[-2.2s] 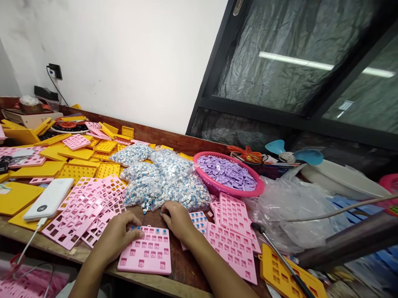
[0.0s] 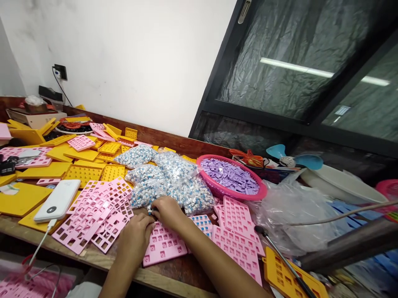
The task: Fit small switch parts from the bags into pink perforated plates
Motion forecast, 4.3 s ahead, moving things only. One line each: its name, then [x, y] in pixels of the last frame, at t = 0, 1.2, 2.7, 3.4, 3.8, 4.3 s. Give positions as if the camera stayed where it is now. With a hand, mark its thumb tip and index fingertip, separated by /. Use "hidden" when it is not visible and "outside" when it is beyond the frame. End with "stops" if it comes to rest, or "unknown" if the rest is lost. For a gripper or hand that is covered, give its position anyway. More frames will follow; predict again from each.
left hand: [152, 222]/[155, 225] [146, 213]/[153, 207] [145, 235]/[149, 233] [146, 235]/[145, 238] stops
right hand: [153, 212]/[153, 212] [156, 226]/[158, 221] [163, 240]/[161, 222] [160, 258]/[162, 250] [156, 265]/[157, 241] [155, 261]/[160, 243]

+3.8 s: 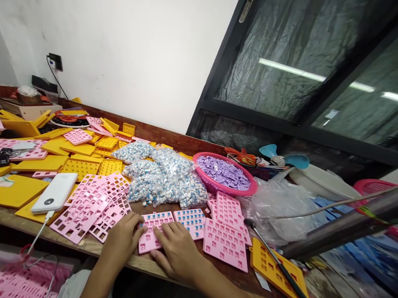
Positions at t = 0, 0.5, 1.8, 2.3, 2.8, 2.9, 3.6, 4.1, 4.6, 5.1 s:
left hand: [143, 226]/[144, 226] [143, 225]/[143, 226] [141, 222]/[142, 227] [150, 232]/[146, 219] [165, 266]/[164, 247] [164, 269]/[165, 248] [165, 269]/[163, 244] [148, 202]/[152, 197] [140, 215]/[143, 217] [142, 229]/[143, 229]
right hand: [153, 252]/[154, 231] [152, 249]/[157, 233] [145, 206]/[144, 206] [173, 223]/[172, 223] [174, 227]/[172, 229] [174, 227]/[172, 228] [173, 242]/[169, 229] [154, 200]/[153, 199] [157, 211]/[152, 209] [156, 231]/[158, 229]

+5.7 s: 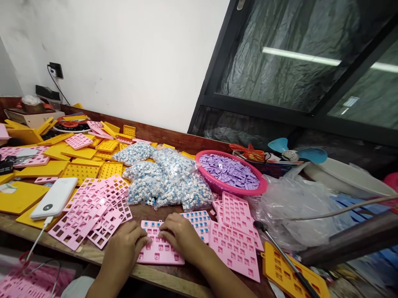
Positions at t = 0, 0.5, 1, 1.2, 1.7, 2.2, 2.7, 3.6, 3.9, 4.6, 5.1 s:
left hand: [147, 236]/[145, 240] [148, 254]/[148, 239] [142, 206]/[148, 204] [146, 204]/[150, 203] [142, 211]/[146, 210] [148, 227]/[152, 232] [148, 227]/[153, 234] [147, 228]/[155, 231] [155, 225]/[158, 229] [148, 227]/[153, 229] [152, 236]/[157, 236]
right hand: [160, 233]/[160, 233] [160, 231]/[162, 232] [158, 227]/[160, 227] [155, 203]/[155, 202] [153, 205]/[153, 204] [152, 210]/[152, 210] [168, 235]/[165, 231] [169, 232]/[165, 229] [167, 232]/[169, 239] [160, 217]/[157, 213] [155, 208]/[155, 207]

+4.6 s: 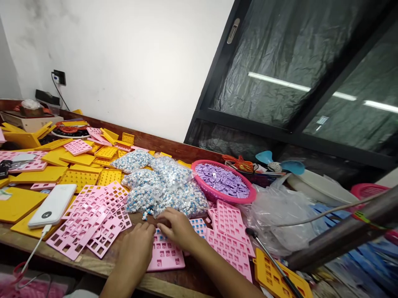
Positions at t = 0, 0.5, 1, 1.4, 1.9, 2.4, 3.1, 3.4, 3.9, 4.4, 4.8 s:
small blue and white switch: hidden hidden hidden hidden hidden hidden hidden [149, 213] [172, 223] [165, 238] hidden
left hand: [149, 234]/[153, 237] [153, 244]/[157, 244] [150, 237]/[156, 242] [150, 237]/[156, 245] [151, 236]/[154, 242] [152, 237]/[156, 240] [153, 236]/[156, 239] [152, 236]/[155, 239] [160, 251]/[160, 244] [141, 222]/[145, 219] [142, 221]/[145, 217]
right hand: [160, 224]/[157, 221] [155, 216]/[154, 214] [175, 241]/[171, 236] [171, 241]/[172, 241] [171, 237]/[173, 240] [170, 234]/[171, 235] [151, 208]/[149, 210] [150, 213]/[149, 212] [174, 221]/[170, 223] [164, 240]/[162, 234] [157, 242]/[160, 237]

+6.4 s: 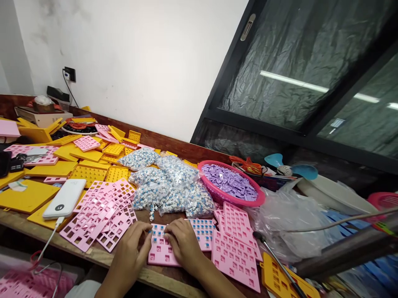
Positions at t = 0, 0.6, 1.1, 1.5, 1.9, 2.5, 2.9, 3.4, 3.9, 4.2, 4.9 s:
pink perforated plate: [168, 245] [168, 245] [169, 246] [171, 246] [171, 245] [171, 249] [170, 247] [172, 252] stops
small blue and white switch: [151, 231] [149, 230] [160, 239] hidden hidden hidden hidden hidden hidden hidden hidden
left hand: [150, 235]/[153, 229] [147, 230]/[149, 227] [159, 241]/[164, 236] [162, 244]/[172, 241] [159, 242]/[168, 243] [161, 243]/[164, 241] [159, 259]/[170, 245] [143, 214]/[147, 210] [142, 214]/[147, 212] [147, 224]/[153, 220] [162, 250]/[162, 253]
right hand: [167, 233]/[165, 235] [168, 233]/[167, 236] [166, 237]/[165, 239] [163, 218]/[160, 218] [147, 221]/[145, 220] [166, 247]/[167, 246] [167, 243]/[168, 245] [168, 258]/[166, 247] [154, 210]/[156, 209] [152, 213]/[154, 210] [171, 252]/[177, 244]

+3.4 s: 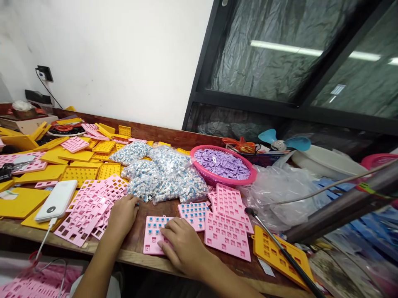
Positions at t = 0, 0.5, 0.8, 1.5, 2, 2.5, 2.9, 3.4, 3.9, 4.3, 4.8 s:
left hand: [136, 205]/[140, 201] [134, 205]/[139, 203] [136, 214]/[142, 209] [155, 235]/[156, 237] [157, 235]/[155, 238] [150, 237]/[156, 237] [154, 256]/[160, 247] [143, 180]/[137, 173] [134, 171]/[135, 169] [142, 178]/[135, 177] [144, 185]/[141, 184]
right hand: [159, 241]/[158, 232] [147, 200]/[149, 199] [145, 203]/[147, 200] [164, 236]/[170, 228] [167, 250]/[168, 235] [168, 231]/[168, 233] [167, 231]/[168, 233] [165, 247]/[163, 237] [159, 190]/[159, 179] [163, 197]/[159, 195] [156, 203]/[156, 201]

